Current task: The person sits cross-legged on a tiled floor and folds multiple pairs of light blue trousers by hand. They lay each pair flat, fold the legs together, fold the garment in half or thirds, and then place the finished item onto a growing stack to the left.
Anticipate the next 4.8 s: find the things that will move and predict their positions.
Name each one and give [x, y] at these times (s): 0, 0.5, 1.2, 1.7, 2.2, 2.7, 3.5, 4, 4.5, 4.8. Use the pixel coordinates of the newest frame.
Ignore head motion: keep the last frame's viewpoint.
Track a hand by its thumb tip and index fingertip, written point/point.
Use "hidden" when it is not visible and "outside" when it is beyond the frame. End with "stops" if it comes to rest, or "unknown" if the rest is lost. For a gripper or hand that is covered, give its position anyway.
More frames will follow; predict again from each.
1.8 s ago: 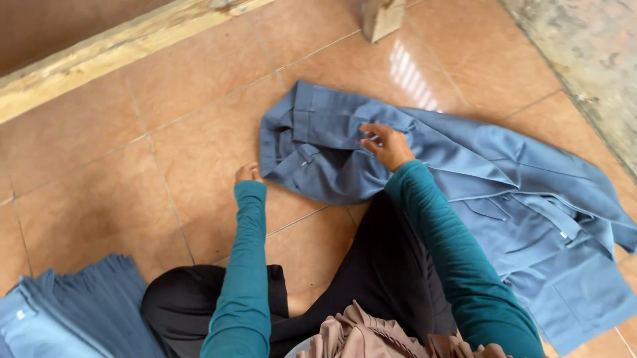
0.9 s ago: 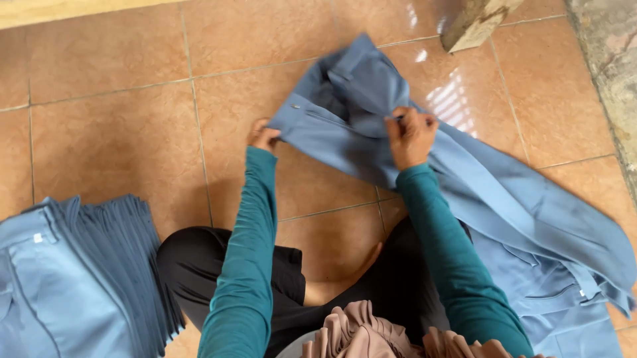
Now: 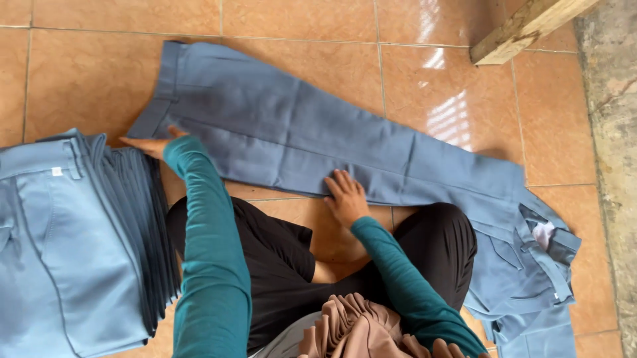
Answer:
light blue trousers: [333, 141] [305, 140] [267, 130] [280, 128] [274, 132] [282, 134] [273, 144] [269, 135] stops
left hand: [177, 125]/[135, 137] [281, 149]/[268, 131] [312, 183]/[314, 172] [324, 182]/[322, 179] [323, 193]/[323, 189] [331, 203]/[338, 181] [374, 243]/[372, 239] [323, 172]/[318, 151] [318, 174]/[312, 153] [318, 173]/[312, 153]
right hand: [326, 198]/[327, 178] [382, 178]/[383, 167] [440, 172]/[452, 165] [450, 168]/[461, 165] [444, 178]/[462, 174] [470, 174]/[471, 169] [342, 170]/[345, 158] [379, 164]/[384, 154] [376, 166]/[387, 152] [369, 170]/[386, 156]

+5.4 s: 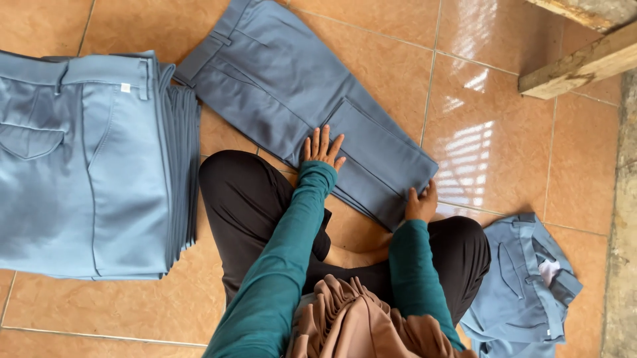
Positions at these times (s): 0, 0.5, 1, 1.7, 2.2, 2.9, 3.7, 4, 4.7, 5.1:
light blue trousers: [309, 114] [331, 121] [371, 148] [373, 143] [378, 146] [378, 151] [375, 149] [371, 147] [380, 146] [382, 149]
left hand: [344, 158]/[341, 135] [357, 167]/[351, 145] [383, 199]/[376, 194] [357, 172]/[352, 169] [322, 142]/[318, 143] [350, 159]/[353, 139] [345, 162]/[345, 143] [348, 155]/[350, 137] [351, 156]/[354, 138] [340, 156]/[331, 134]
right hand: [410, 187]/[431, 178] [441, 197]/[453, 185] [450, 139]/[471, 121] [378, 176]/[391, 160] [394, 171]/[407, 157] [361, 159]/[370, 140] [344, 150]/[349, 132] [412, 126]/[423, 113] [380, 169]/[390, 153] [385, 164]/[395, 150]

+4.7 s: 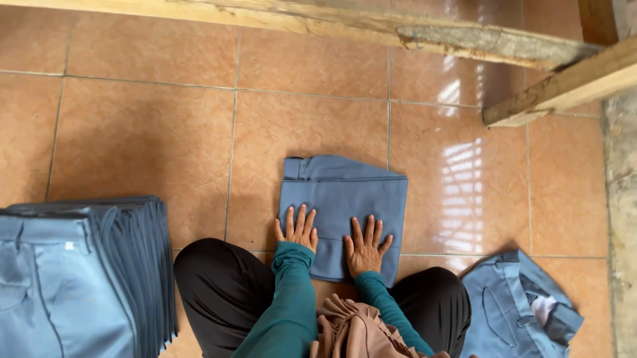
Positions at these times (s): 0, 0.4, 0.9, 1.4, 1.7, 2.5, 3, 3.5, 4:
light blue trousers: [342, 214] [347, 212] [348, 219] [342, 219] [294, 211] [89, 297] [96, 290] [114, 279] [12, 351]
left hand: [314, 230]/[315, 211] [308, 225]/[295, 206] [323, 239]/[301, 230] [333, 232]/[308, 216] [286, 249]/[271, 219] [83, 221]/[80, 216] [36, 349]/[14, 355] outside [56, 303]/[11, 299]
right hand: [346, 237]/[355, 218] [350, 232]/[359, 213] [333, 302]/[337, 262] [376, 272]/[368, 247] [343, 260]/[357, 273] outside/[150, 345] [147, 315]/[153, 295] [155, 317]/[160, 304] [34, 298]/[10, 278]

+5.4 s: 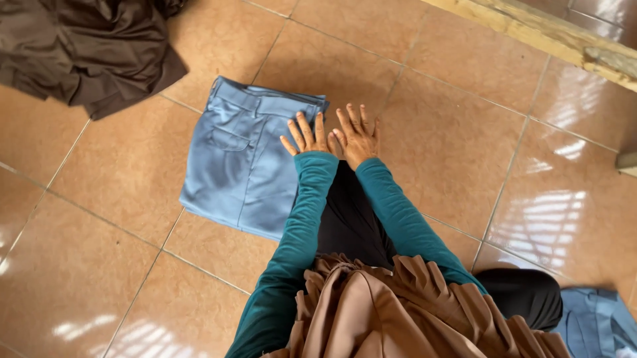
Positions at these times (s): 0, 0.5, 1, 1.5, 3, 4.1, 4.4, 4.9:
light blue trousers: [595, 325] [595, 325] [595, 325] [595, 325] outside outside [606, 225] [553, 160]
left hand: [332, 135]/[318, 113] [388, 146]/[385, 123] [435, 179]/[436, 161] [515, 239]/[521, 224] [594, 313]/[558, 295] [479, 179]/[463, 176] [416, 156]/[402, 158] [394, 129]/[381, 118]
right hand: [335, 129]/[339, 108] [394, 144]/[403, 127] [444, 182]/[456, 171] [540, 244]/[551, 242] outside [538, 224]/[547, 220] [475, 191]/[483, 179] [465, 210]/[475, 198]

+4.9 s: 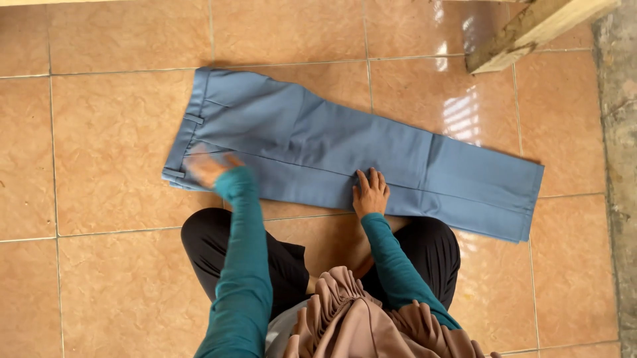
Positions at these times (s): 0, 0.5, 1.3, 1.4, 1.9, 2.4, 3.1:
light blue trousers: [353, 157] [294, 152] [187, 160] [192, 159] [202, 163] [214, 171] [215, 184]
left hand: [229, 155]/[203, 156] [264, 171]/[262, 153] [281, 174]/[271, 155] [295, 186]/[285, 166] [297, 201]/[291, 179] [321, 210]/[319, 190] [367, 225]/[361, 214]
right hand: [355, 187]/[358, 171] [310, 200]/[307, 180] [379, 183]/[400, 170] [380, 184]/[405, 170] [383, 199]/[397, 194] [429, 208]/[431, 192] [284, 203]/[291, 172]

